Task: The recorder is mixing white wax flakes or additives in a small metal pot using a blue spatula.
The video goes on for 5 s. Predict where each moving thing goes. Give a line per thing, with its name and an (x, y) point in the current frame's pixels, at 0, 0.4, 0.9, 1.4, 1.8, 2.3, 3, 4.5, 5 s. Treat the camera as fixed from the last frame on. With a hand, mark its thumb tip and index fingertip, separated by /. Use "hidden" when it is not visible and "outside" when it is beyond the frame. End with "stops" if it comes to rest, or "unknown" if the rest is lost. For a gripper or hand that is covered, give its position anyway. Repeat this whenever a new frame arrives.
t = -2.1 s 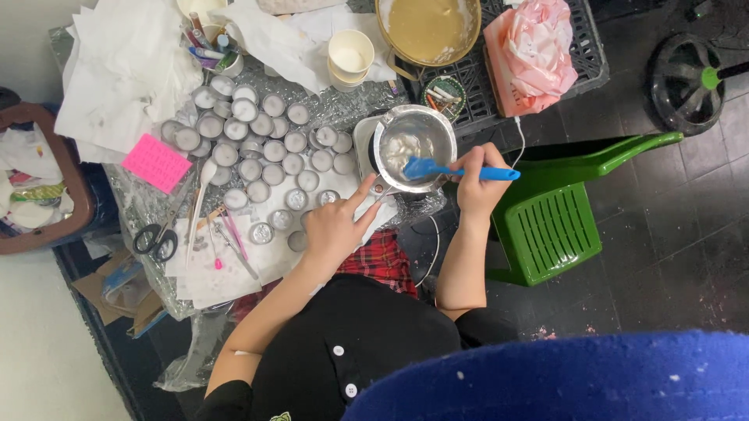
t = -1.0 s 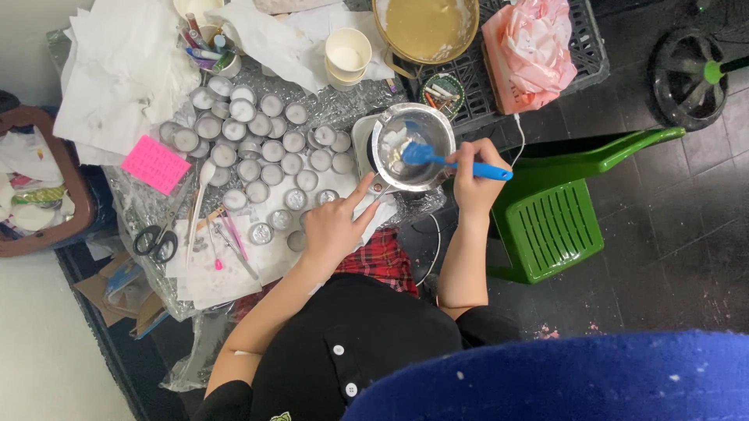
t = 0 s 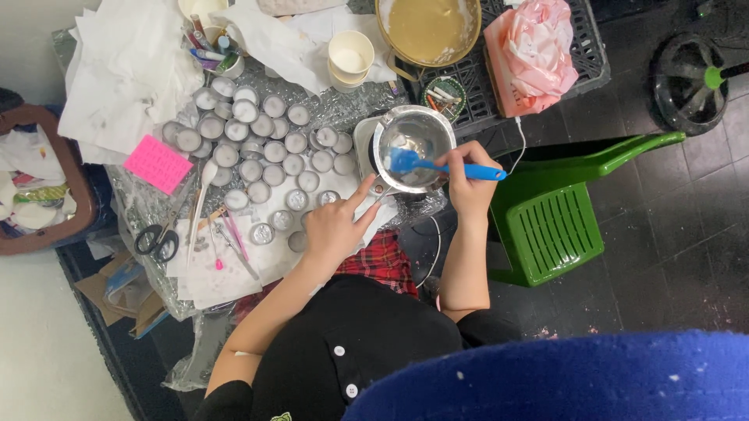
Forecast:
blue spatula: (446, 167) (455, 161) (447, 181) (458, 166) (445, 163) (463, 165) (442, 166) (454, 170) (445, 161)
right hand: (453, 149)/(450, 159) (469, 139)/(461, 152) (456, 163)/(449, 174) (474, 151)/(468, 156) (454, 148)/(451, 157) (480, 142)/(470, 156) (452, 146)/(443, 159) (470, 142)/(455, 162) (457, 138)/(446, 154)

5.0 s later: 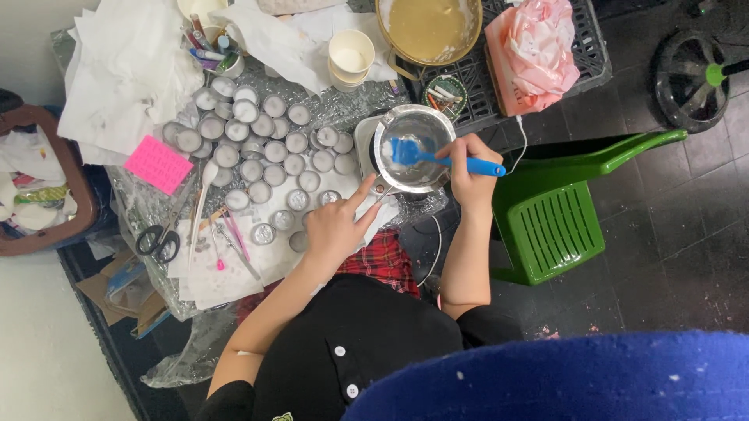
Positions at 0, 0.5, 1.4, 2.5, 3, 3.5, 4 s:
blue spatula: (446, 160) (456, 154) (449, 155) (436, 176) (458, 153) (442, 139) (461, 142)
right hand: (457, 137)/(446, 154) (470, 132)/(458, 145) (461, 131)/(450, 150) (440, 155)/(434, 171) (468, 148)/(471, 146) (448, 134)/(449, 134) (462, 144)/(467, 139)

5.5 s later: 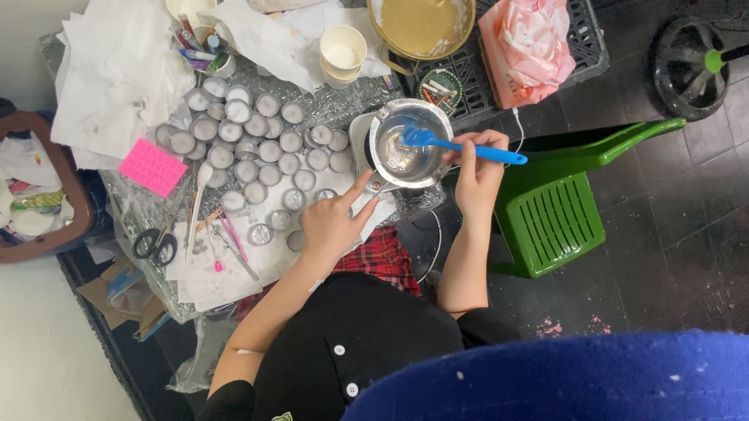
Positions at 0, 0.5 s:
blue spatula: (461, 147) (443, 132)
right hand: (468, 141)/(476, 141) (448, 131)/(448, 130)

